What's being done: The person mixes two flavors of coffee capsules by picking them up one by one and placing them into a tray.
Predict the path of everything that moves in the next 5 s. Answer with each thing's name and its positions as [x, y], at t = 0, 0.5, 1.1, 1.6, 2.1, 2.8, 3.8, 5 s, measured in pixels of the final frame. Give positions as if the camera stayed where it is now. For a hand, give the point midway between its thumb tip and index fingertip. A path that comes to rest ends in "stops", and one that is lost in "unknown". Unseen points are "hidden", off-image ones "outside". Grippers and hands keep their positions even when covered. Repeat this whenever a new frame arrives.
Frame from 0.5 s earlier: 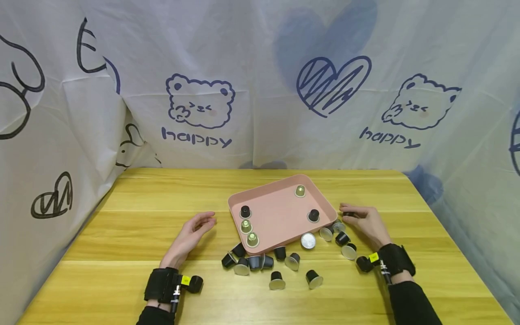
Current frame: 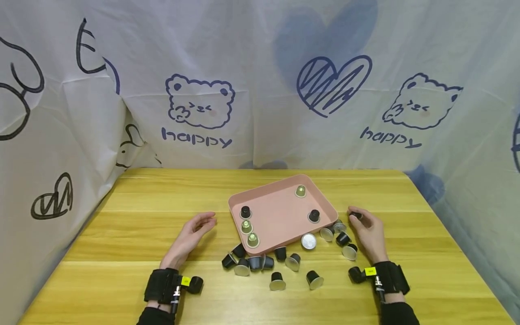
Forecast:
black coffee capsule: [356, 215] [357, 218] [361, 216] [354, 218] [354, 217] [352, 218] [349, 197] [314, 196]
right hand: [343, 209] [349, 209] [347, 207] [346, 209] [350, 207] [348, 207] [340, 190] [307, 195]

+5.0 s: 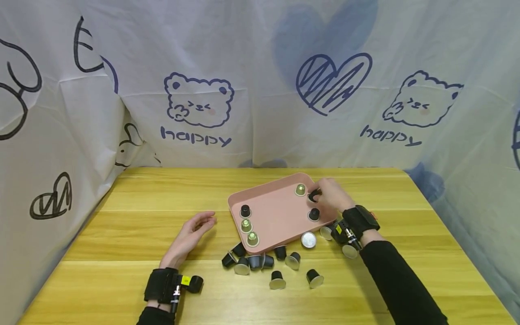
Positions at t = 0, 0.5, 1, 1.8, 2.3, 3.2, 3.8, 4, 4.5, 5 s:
black coffee capsule: [228, 260] [228, 260] [228, 260] [228, 260] [228, 260] [230, 259] [224, 254] [222, 252] [219, 249] [215, 246]
right hand: [306, 193] [304, 193] [326, 198] [343, 208] stops

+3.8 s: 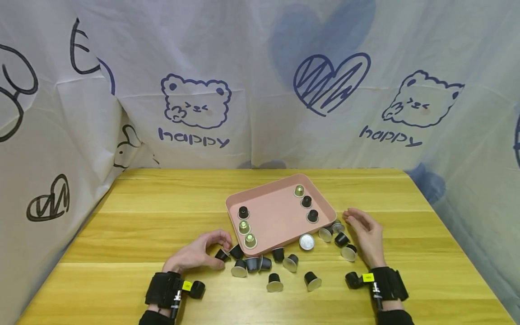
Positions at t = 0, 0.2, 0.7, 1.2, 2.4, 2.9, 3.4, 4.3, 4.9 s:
black coffee capsule: [222, 255] [220, 253] [217, 250] [213, 247] [215, 240] [213, 237] [209, 233] [215, 228] [229, 214]
left hand: [229, 252] [227, 252] [225, 250] [226, 248] [227, 236] [226, 233] [222, 227] [216, 212] [236, 210]

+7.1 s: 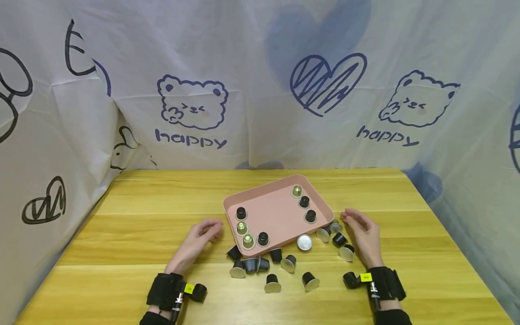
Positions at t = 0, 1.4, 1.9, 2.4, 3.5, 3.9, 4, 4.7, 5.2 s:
left hand: [223, 221] [228, 234] [229, 237] [231, 240] [234, 242] [235, 244] stops

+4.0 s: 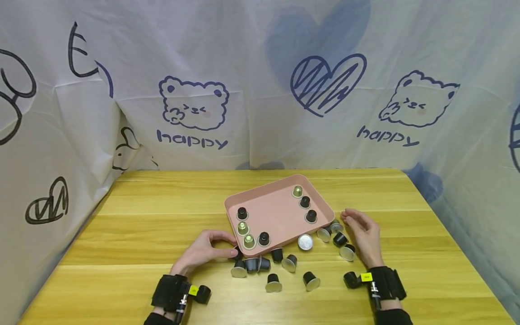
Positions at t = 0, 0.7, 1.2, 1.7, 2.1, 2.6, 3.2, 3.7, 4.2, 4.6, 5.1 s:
black coffee capsule: [238, 254] [237, 253] [235, 252] [233, 252] [229, 248] [227, 244] [225, 238] [220, 233] [216, 219] [218, 212] [231, 201]
left hand: [236, 244] [235, 245] [236, 247] [234, 249] [233, 247] [232, 242] [231, 235] [228, 227] [223, 215] [224, 208] [236, 199]

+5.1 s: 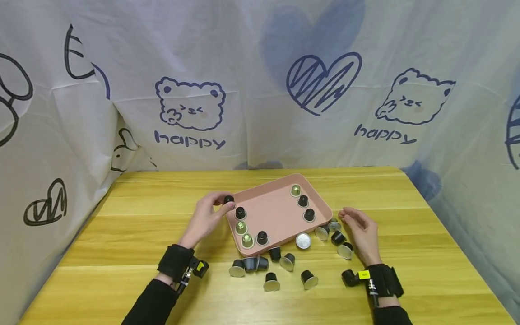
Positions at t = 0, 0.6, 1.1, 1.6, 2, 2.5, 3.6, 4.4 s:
black coffee capsule: [228, 200] [243, 195] [249, 198] [250, 202] stops
left hand: [233, 199] [248, 193] [253, 198] unknown
right hand: [338, 209] [338, 209] [338, 209] [338, 209] [338, 209] [337, 210] [329, 217] [325, 221]

